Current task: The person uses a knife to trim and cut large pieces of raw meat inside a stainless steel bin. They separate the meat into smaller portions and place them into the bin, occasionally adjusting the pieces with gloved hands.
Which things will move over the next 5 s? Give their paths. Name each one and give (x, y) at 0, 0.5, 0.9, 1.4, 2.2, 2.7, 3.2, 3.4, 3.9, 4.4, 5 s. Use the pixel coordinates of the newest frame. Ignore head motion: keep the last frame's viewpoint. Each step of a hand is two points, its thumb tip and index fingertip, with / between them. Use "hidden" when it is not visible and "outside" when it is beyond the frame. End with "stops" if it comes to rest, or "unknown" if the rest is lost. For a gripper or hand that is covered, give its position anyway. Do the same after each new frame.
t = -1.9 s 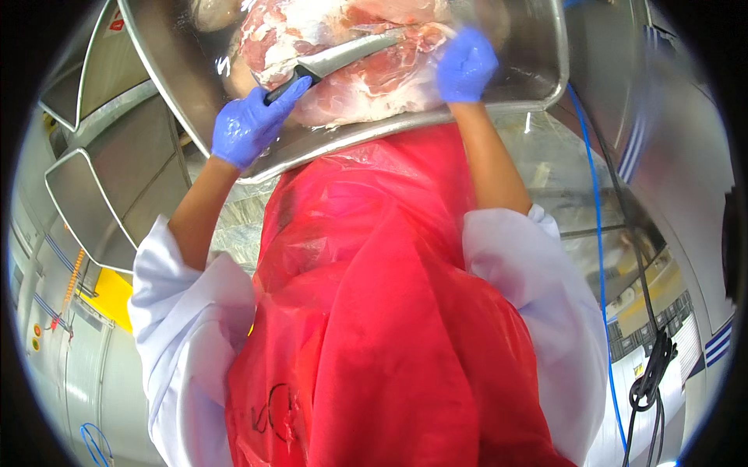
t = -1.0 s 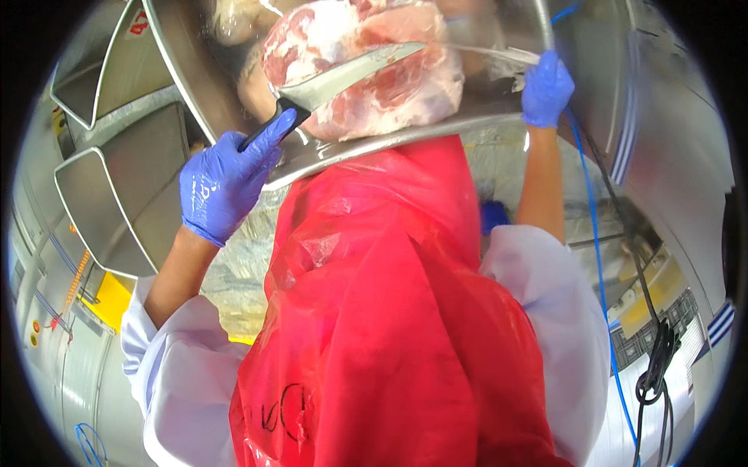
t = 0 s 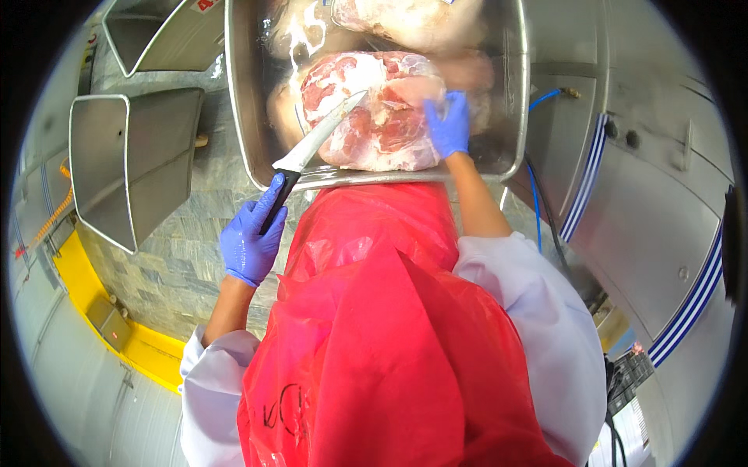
large black-handled knife: (311, 142) (343, 131) (251, 139) (164, 214) (185, 214) (321, 127) (380, 118) (416, 119) (403, 119) (373, 128) (376, 125)
large unwrapped cut of raw meat: (372, 111) (372, 111) (372, 111) (372, 111) (372, 111) (372, 111) (367, 116) (377, 117) (349, 114) (339, 108) (345, 101)
clear plastic wrapping: (442, 103) (447, 109) (396, 72) hidden hidden hidden hidden hidden hidden hidden hidden
left hand: (283, 212)/(280, 179) (317, 204)/(308, 168) (245, 200)/(231, 172) (183, 253)/(169, 242) (190, 250)/(179, 231) (273, 152)/(285, 124) (352, 125)/(358, 106) (396, 129)/(395, 117) (384, 128)/(381, 119) (346, 166)/(362, 140) (344, 160)/(359, 134)
right hand: (428, 100)/(444, 98) (440, 116)/(436, 122) (414, 26)/(416, 47) unknown

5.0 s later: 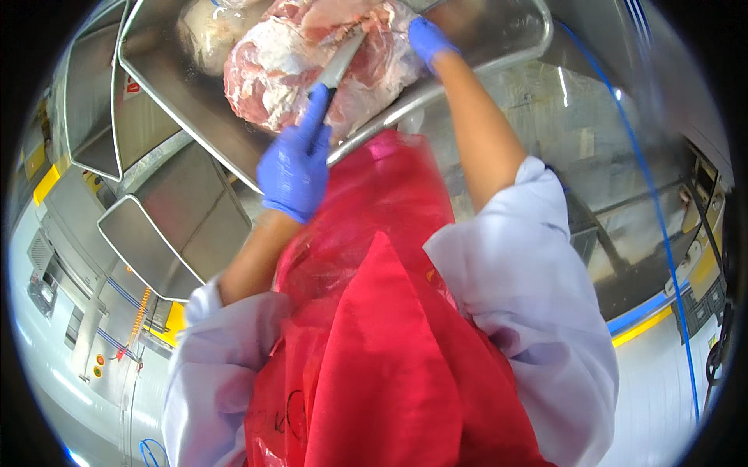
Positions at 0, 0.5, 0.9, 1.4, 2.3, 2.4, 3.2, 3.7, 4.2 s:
large black-handled knife: (335, 68) (293, 45) (302, 12) outside (172, 20) (159, 46) (200, 27) (226, 18) (212, 53)
left hand: (326, 129)/(322, 91) (248, 93)/(250, 63) (228, 34)/outside outside (94, 66)/(114, 31) (84, 115)/(103, 75) (97, 58)/(121, 30) (168, 46)/(201, 18) (182, 109)/(199, 73)
right hand: (405, 20)/(407, 25) (416, 24)/(415, 32) (418, 23)/(429, 29) (435, 13)/(417, 20) outside (368, 5)/(398, 1) (392, 31)/(418, 42) (380, 15)/(416, 21) (384, 21)/(409, 26)

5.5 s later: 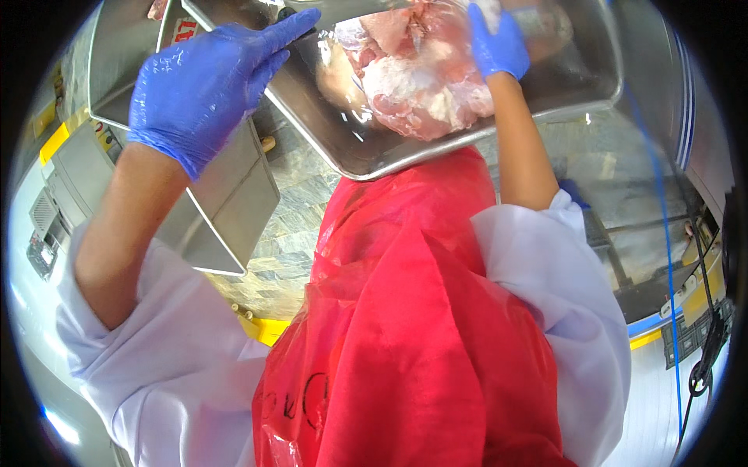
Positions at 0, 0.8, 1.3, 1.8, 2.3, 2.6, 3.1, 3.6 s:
large black-handled knife: (321, 21) (338, 1) (327, 34) (349, 51) (369, 48) (364, 64) (321, 70) (326, 64)
left hand: (274, 55)/(318, 17) (312, 8)/outside (287, 81)/(300, 53) (332, 101)/(331, 73) (371, 112)/(355, 82) (357, 131)/(344, 103) (328, 138)/(311, 111) (315, 128)/(307, 97)
right hand: (473, 8)/(502, 13) (460, 0)/(486, 5) outside/(484, 2) outside/(490, 0) outside/(486, 2) outside outside outside

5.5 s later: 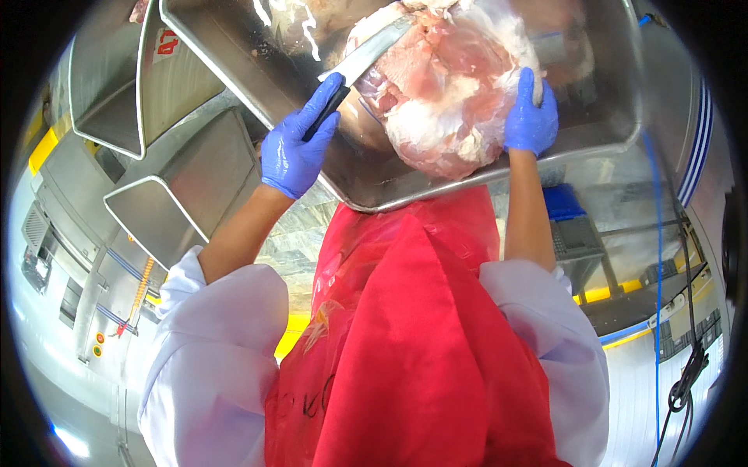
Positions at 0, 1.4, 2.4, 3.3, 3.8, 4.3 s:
large black-handled knife: (356, 63) (381, 70) (347, 16) (372, 61) (349, 100) (311, 47)
left hand: (333, 119)/(332, 82) (374, 124)/(353, 94) (295, 38)/(299, 14) (351, 108)/(341, 75) (353, 112)/(348, 95) (250, 123)/(251, 69)

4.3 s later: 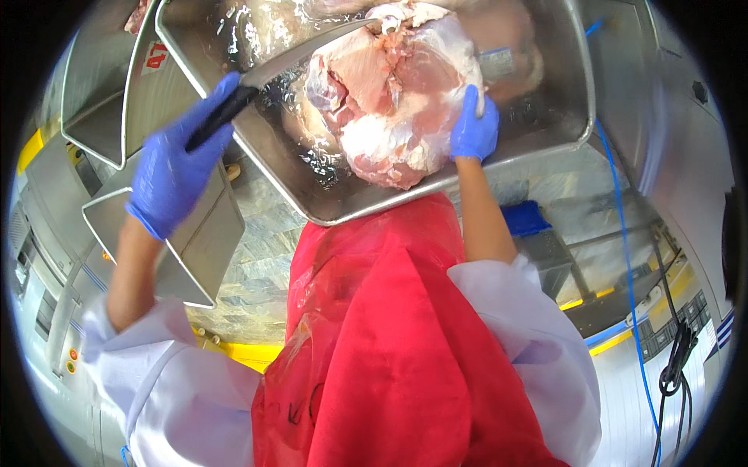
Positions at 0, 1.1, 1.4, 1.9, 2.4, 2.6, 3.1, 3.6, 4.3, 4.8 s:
large black-handled knife: (280, 64) (320, 55) (330, 66) (305, 104) (288, 172) (277, 189) (291, 148) (306, 173) (317, 152) (319, 178)
large unwrapped cut of raw meat: (395, 96) (397, 96) (401, 91) (397, 59) (392, 78) (391, 92) (412, 70) (406, 65) (394, 61) (397, 62)
left hand: (225, 128)/(229, 81) (291, 89)/(288, 58) (306, 110)/(302, 73) (304, 145)/(288, 106) (293, 213)/(279, 187) (288, 219)/(274, 196) (292, 193)/(279, 166) (324, 206)/(295, 180) (332, 190)/(307, 171) (340, 198)/(310, 175)
right hand: (469, 88)/(478, 94) (460, 88)/(479, 97) (463, 88)/(481, 95) (452, 78)/(471, 81) (422, 47)/(441, 23) (402, 33)/(402, 4) (406, 40)/(380, 19) (388, 28)/(385, 26) (374, 25)/(382, 22) (410, 38)/(397, 24)

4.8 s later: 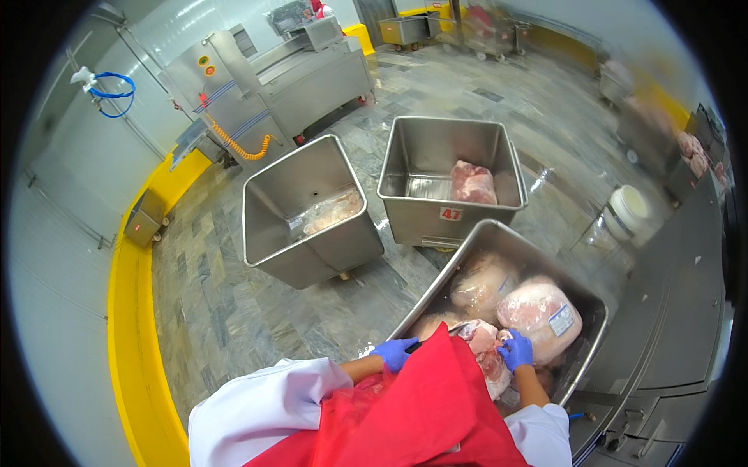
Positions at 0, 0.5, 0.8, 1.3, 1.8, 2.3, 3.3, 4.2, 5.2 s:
large black-handled knife: (423, 343) (438, 340) (461, 328) (518, 309) (511, 317) (477, 323) (462, 320) stops
large unwrapped cut of raw meat: (484, 354) (471, 365) (471, 366) (470, 366) (466, 365) (465, 371) (468, 369) stops
left hand: (423, 357)/(416, 338) (417, 356)/(419, 339) (434, 339)/(440, 322) (512, 295)/(505, 289) (504, 307)/(500, 300) (455, 323)/(466, 313) (438, 330)/(446, 314) (437, 330)/(445, 315) (437, 338)/(442, 319)
right hand: (500, 351)/(503, 342) (511, 340)/(510, 340) (510, 348)/(520, 344) (505, 344)/(515, 342) (506, 340)/(511, 343) (508, 344)/(514, 349) (499, 340)/(509, 352) (507, 346)/(511, 354) (508, 353)/(510, 348)

